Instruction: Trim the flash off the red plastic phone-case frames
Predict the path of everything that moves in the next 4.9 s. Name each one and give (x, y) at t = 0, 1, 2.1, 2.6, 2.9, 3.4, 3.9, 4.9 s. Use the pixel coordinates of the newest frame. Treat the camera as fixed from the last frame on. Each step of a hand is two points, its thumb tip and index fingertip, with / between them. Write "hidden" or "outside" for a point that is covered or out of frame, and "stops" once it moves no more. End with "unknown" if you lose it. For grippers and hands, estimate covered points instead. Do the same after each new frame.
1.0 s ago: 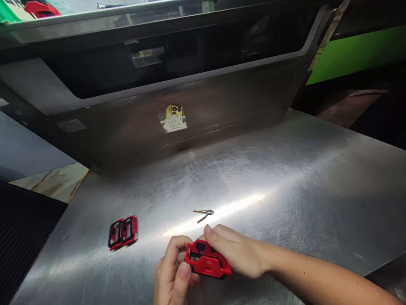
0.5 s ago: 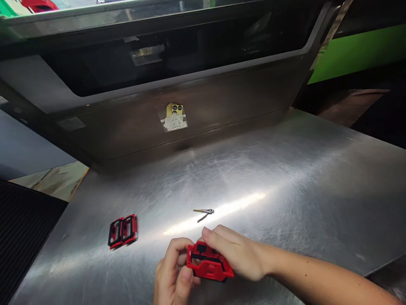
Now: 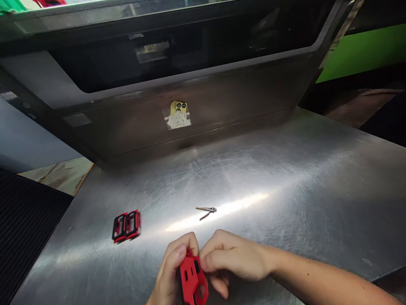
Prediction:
red and black plastic phone-case frame: (193, 280) (197, 287) (190, 247) (178, 251) (177, 253) (180, 255) (182, 256) (181, 242)
right hand: (203, 266)/(217, 291) (211, 294)/(219, 303) (202, 243)/(211, 254) (204, 214)/(200, 217) (204, 217)/(194, 213) (206, 239)/(181, 225) (200, 240)/(182, 229) (192, 236)/(179, 230)

